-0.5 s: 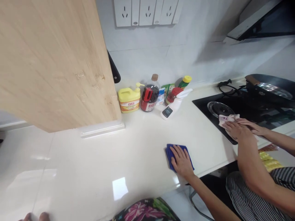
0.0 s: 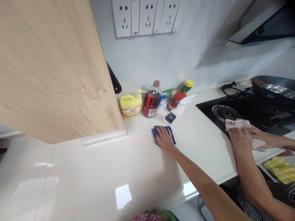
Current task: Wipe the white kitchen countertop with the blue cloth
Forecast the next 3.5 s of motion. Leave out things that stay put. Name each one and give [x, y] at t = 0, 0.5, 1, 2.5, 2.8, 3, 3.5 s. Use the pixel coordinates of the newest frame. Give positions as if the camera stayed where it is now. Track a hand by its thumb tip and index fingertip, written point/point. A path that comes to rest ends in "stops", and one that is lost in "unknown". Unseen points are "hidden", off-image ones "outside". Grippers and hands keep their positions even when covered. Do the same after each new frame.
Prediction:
blue cloth: [164, 135] [152, 133] [135, 177] outside outside outside outside
right hand: [158, 136]/[157, 128] [146, 133]/[146, 126] [128, 181]/[125, 168] outside outside outside outside

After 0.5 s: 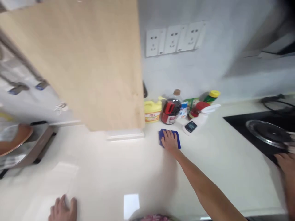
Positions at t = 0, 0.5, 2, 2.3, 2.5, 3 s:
blue cloth: [170, 139] [149, 176] outside outside outside outside
left hand: [75, 199]/[64, 195] [68, 207]/[63, 201] outside outside outside unknown
right hand: [163, 137]/[164, 131] [142, 178]/[140, 166] outside outside outside outside

